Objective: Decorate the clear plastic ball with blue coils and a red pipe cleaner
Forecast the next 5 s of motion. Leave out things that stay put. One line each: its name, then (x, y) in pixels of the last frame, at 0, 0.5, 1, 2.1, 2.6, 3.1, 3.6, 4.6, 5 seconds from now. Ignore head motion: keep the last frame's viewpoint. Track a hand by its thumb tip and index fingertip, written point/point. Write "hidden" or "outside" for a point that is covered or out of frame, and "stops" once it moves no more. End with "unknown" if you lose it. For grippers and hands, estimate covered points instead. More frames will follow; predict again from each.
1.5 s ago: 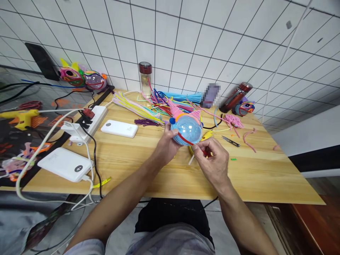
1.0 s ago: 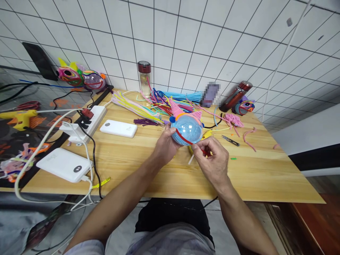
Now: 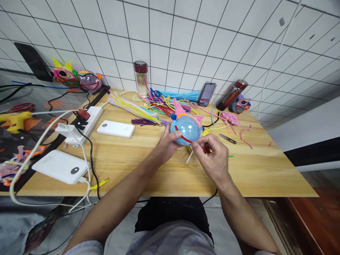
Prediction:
left hand: (184, 131)/(181, 119) (187, 136)/(183, 123) (187, 135)/(183, 123) (186, 135)/(184, 121) (186, 135)/(186, 124) (188, 139)/(183, 121) (186, 134)/(184, 121) (192, 141)/(184, 124) (191, 138)/(182, 124)

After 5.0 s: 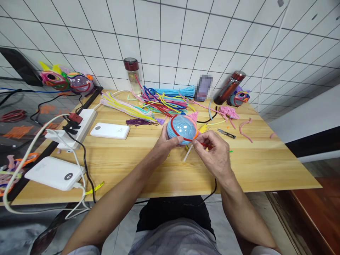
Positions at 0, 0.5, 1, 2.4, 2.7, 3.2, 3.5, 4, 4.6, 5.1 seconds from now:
clear plastic ball with blue coils and pink ears: (182, 129) (183, 130) (182, 130) (175, 125) (176, 125) (177, 128) (178, 128) (179, 128) (177, 129) (176, 130)
red pipe cleaner: (191, 140) (191, 141) (190, 142) (183, 139) (185, 140) (188, 143) (189, 143) (189, 143) (188, 144) (186, 146)
left hand: (185, 137)/(177, 122) (184, 137)/(177, 123) (184, 137)/(177, 122) (183, 141)/(163, 117) (185, 142)/(163, 116) (187, 146)/(162, 117) (188, 146)/(163, 117) (189, 147)/(165, 118) (188, 146)/(162, 118) (190, 149)/(159, 120)
right hand: (194, 140)/(196, 144) (193, 140)/(195, 145) (191, 140)/(194, 145) (205, 142)/(208, 139) (197, 142)/(196, 138) (197, 142)/(196, 140) (195, 144)/(195, 141) (193, 143)/(195, 143) (193, 143)/(194, 145) (191, 144)/(193, 147)

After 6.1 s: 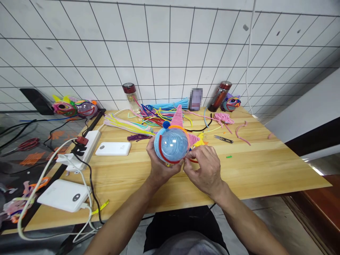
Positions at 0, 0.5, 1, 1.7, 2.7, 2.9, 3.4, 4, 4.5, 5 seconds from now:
clear plastic ball with blue coils and pink ears: (172, 145) (169, 143) (172, 144) (168, 143) (170, 140) (167, 135) (168, 103) (163, 97) (156, 91) (152, 93)
red pipe cleaner: (182, 159) (180, 157) (183, 158) (180, 155) (184, 152) (184, 147) (186, 116) (182, 111) (176, 105) (174, 108)
left hand: (184, 159)/(156, 137) (182, 157)/(152, 136) (184, 158)/(154, 136) (181, 156)/(149, 137) (182, 154)/(149, 133) (181, 149)/(148, 126) (185, 120)/(149, 95) (181, 116)/(145, 91) (176, 110)/(132, 85) (173, 111)/(127, 85)
right hand: (189, 155)/(188, 161) (190, 161)/(192, 162) (189, 157)/(189, 157) (186, 157)/(186, 159) (193, 159)/(192, 150) (214, 150)/(214, 143) (217, 149)/(217, 146) (216, 146)/(215, 142) (166, 152)/(177, 143) (171, 143)/(174, 136)

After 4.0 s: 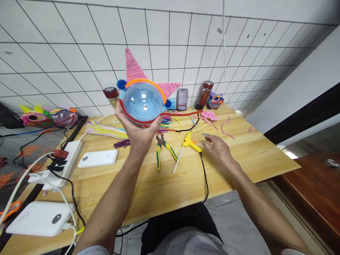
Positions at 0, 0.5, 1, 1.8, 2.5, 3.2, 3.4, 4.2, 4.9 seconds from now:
clear plastic ball with blue coils and pink ears: (143, 102) (134, 97) (129, 99) (136, 104) (115, 100) (108, 98) (105, 97) (91, 91) (104, 93)
red pipe cleaner: (163, 114) (157, 109) (154, 112) (156, 119) (143, 113) (137, 110) (135, 110) (127, 104) (134, 104)
pliers with yellow-green handles: (163, 149) (163, 149) (163, 149) (163, 149) (160, 150) (163, 145) (166, 142) (168, 166) hidden
left hand: (163, 120)/(122, 97) (158, 113)/(107, 92) (154, 115)/(100, 93) (156, 120)/(108, 97) (143, 114)/(81, 94) (137, 111)/(70, 94) (135, 110)/(64, 93) (126, 106)/(51, 93) (133, 106)/(73, 91)
right hand: (203, 144)/(203, 140) (155, 156)/(166, 145) (158, 147)/(160, 139) (166, 125)/(158, 124) (157, 163)/(159, 157) (161, 155)/(166, 147) (165, 147)/(167, 144) (159, 185)/(149, 176) unknown

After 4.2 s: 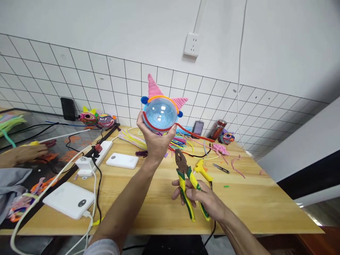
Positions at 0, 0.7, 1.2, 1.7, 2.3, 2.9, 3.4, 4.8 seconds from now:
clear plastic ball with blue coils and pink ears: (161, 113) (163, 115) (167, 118) (167, 119) (168, 120) (175, 124) (183, 127) (188, 128)
red pipe cleaner: (177, 125) (178, 126) (182, 128) (182, 129) (185, 131) (191, 135) (198, 139) (203, 140)
pliers with yellow-green handles: (187, 181) hidden hidden hidden (196, 156) (194, 149) (202, 145) hidden
left hand: (174, 125)/(144, 111) (175, 126)/(149, 111) (178, 130)/(151, 111) (178, 129)/(150, 113) (181, 131)/(150, 115) (185, 136)/(158, 118) (192, 138)/(168, 119) (197, 140)/(176, 119)

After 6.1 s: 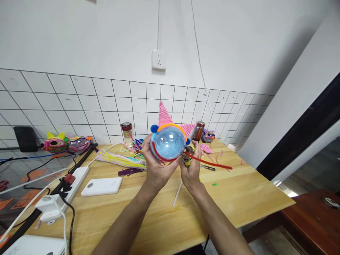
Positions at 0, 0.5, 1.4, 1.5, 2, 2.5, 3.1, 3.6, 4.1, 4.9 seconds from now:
right hand: (180, 156)/(195, 141) (180, 157)/(191, 142) (181, 156)/(192, 143) (181, 156)/(193, 143) (182, 155)/(194, 143) (183, 155)/(193, 144) (184, 155)/(189, 148) (183, 155)/(192, 145) (185, 155)/(192, 147) (185, 157)/(188, 151)

